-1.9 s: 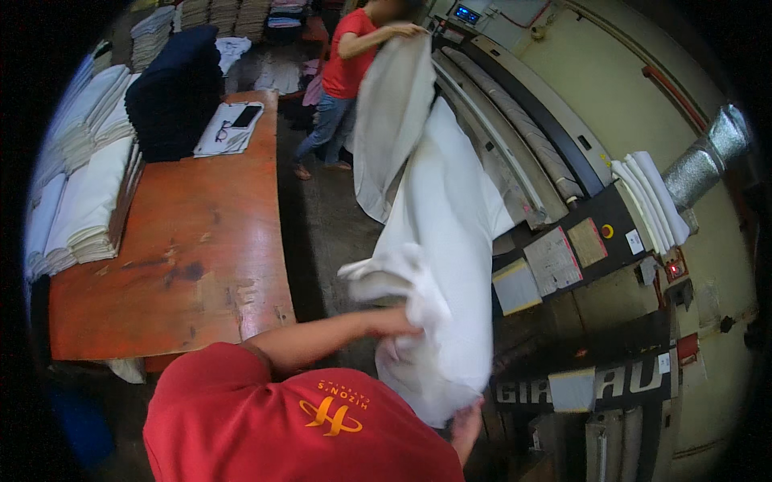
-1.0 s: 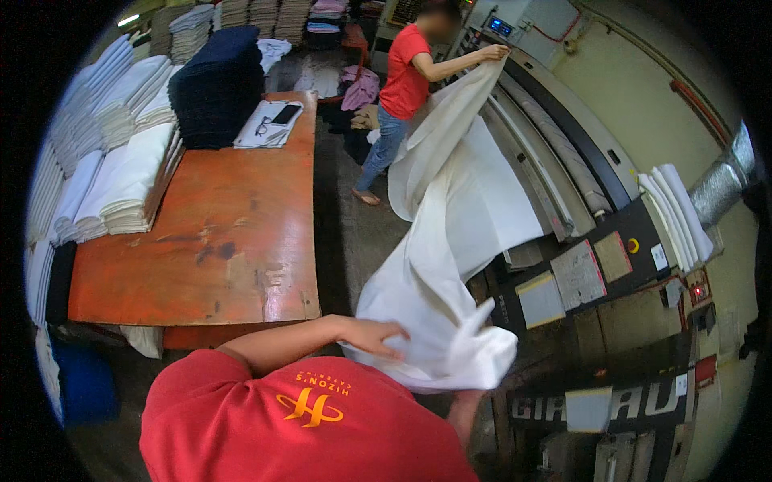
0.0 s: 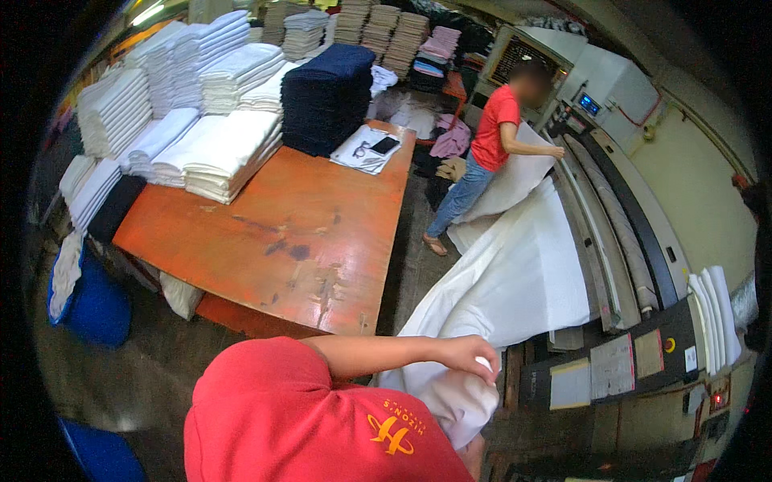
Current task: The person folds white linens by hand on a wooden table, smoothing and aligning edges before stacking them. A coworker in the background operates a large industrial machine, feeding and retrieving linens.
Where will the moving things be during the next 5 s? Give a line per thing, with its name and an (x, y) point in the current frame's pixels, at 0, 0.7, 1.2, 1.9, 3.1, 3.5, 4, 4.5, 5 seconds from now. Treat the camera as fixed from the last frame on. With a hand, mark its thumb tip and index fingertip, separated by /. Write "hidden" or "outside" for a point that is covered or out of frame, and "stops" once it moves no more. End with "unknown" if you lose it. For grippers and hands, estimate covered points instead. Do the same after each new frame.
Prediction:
white linen tablecloth: (489, 289) (490, 294) (502, 329) (493, 361) (526, 375) (529, 355) (522, 351) (515, 353) (511, 375)
left hand: (483, 389)/(483, 384) (472, 372)/(484, 375) (491, 421)/(504, 418) (497, 475)/(504, 476) (507, 459)/(507, 454) (498, 440)/(496, 435) (486, 441)/(486, 436) (489, 455)/(489, 452) (517, 445)/(523, 440)
right hand: (469, 412)/(462, 394) (446, 408)/(449, 397) (460, 438)/(488, 421) outside outside/(465, 479) (463, 468)/(472, 451) (465, 464)/(472, 451) (478, 458)/(486, 451) outside

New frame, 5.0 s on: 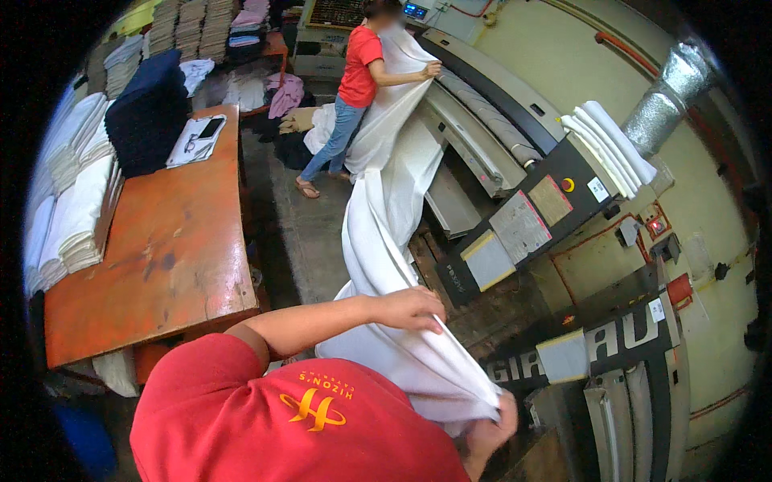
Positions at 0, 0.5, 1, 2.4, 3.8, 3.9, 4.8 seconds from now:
white linen tablecloth: (384, 265) (399, 306) (399, 249) (335, 297) (218, 408) (218, 413) (180, 462)
left hand: (436, 332)/(441, 325) (397, 262)/(411, 261) (410, 360)/(422, 356) (418, 354)/(422, 343) (177, 428)/(179, 423) (168, 427)/(170, 423) (180, 423)/(184, 415)
right hand: (480, 404)/(488, 395) outside (427, 372)/(436, 352) (410, 359)/(414, 352) (203, 228)/(213, 213) (194, 265)/(202, 241) (145, 462)/(141, 452)

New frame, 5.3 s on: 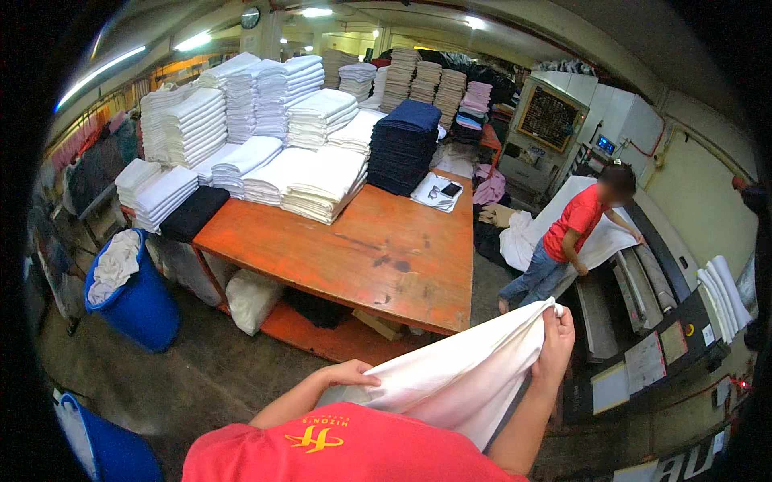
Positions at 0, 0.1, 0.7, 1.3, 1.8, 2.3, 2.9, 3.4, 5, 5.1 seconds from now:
white linen tablecloth: (464, 380) (455, 384) (378, 394) (401, 363) (371, 401) (402, 397) (413, 395) (429, 407) (396, 337) (399, 341)
left hand: (382, 385)/(382, 383) (379, 381)/(379, 380) (386, 372)/(385, 361) (282, 377)/(283, 374) (309, 333)/(310, 332) (416, 347)/(420, 357) (422, 354)/(420, 358) (403, 353)/(402, 359) (279, 31)/(281, 34) (250, 36)/(254, 38)
right hand: (548, 310)/(545, 311) (534, 320)/(533, 322) (399, 365)/(400, 364) (510, 260)/(506, 261) (447, 367)/(444, 364) (420, 363)/(430, 353) (456, 364)/(460, 350) (494, 359)/(497, 350) (473, 401)/(475, 400) (482, 397)/(490, 393)

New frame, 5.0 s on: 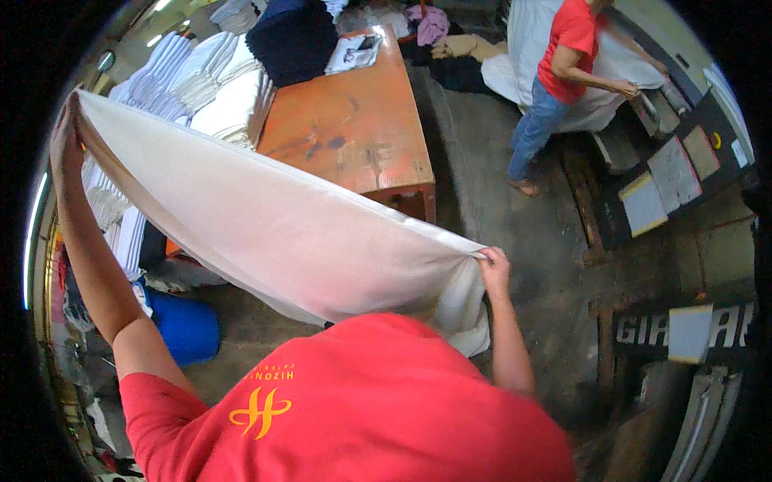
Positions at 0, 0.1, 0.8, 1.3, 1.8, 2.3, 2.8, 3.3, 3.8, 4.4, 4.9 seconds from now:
white linen tablecloth: (302, 241) (299, 246) (289, 273) (247, 208) (236, 189) (309, 197) (323, 214) (420, 208) (397, 234) (282, 222) (283, 255)
right hand: (473, 259)/(475, 257) (479, 252)/(487, 245) (374, 73)/(359, 78) unknown

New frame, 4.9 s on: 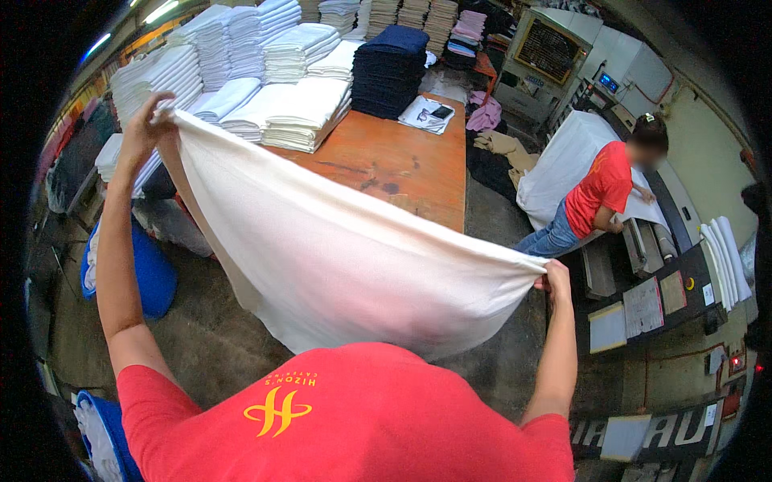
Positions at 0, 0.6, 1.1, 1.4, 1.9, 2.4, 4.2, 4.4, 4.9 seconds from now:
white linen tablecloth: (350, 265) (347, 274) (390, 304) (387, 265) (379, 276) (391, 246) (387, 104) (388, 115) (396, 95)
left hand: (164, 126)/(166, 107) (133, 209)/(132, 197) (349, 137)/(355, 123) (402, 151)/(414, 143) (423, 185)/(434, 179) (371, 121)/(381, 120) unknown
right hand: (550, 262)/(543, 261) (603, 268)/(602, 264) (459, 152)/(450, 149) (427, 127)/(415, 125) (426, 212)/(445, 183) (419, 333)/(425, 312) (549, 3)/outside (540, 14)/outside (509, 18)/(511, 6)

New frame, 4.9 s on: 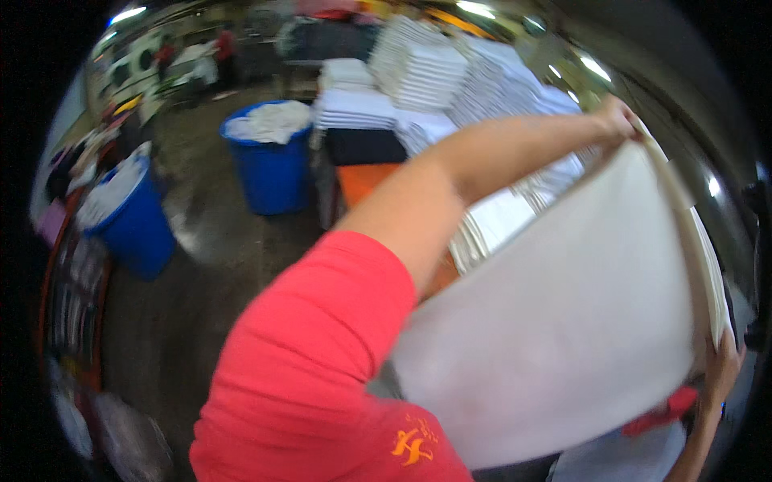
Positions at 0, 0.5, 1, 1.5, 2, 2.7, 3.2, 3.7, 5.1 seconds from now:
white linen tablecloth: (561, 319) (531, 327) (470, 361) (452, 373) (446, 374) (471, 411) (530, 377) (577, 334) (462, 364)
left hand: (638, 141)/(633, 132) (600, 213)/(597, 211) (428, 292)/(429, 286) (363, 343)/(364, 332) (373, 334)/(371, 329) (460, 273)/(477, 239) (622, 160)/(617, 160) (509, 178)/(509, 182) (436, 311)/(432, 310)
right hand: (715, 338)/(727, 324) (646, 333)/(653, 324) (481, 422)/(493, 417) (408, 472)/(417, 472) (416, 460)/(416, 455) outside (718, 387)/(713, 385) (659, 458)/(648, 444) (498, 409)/(498, 417)

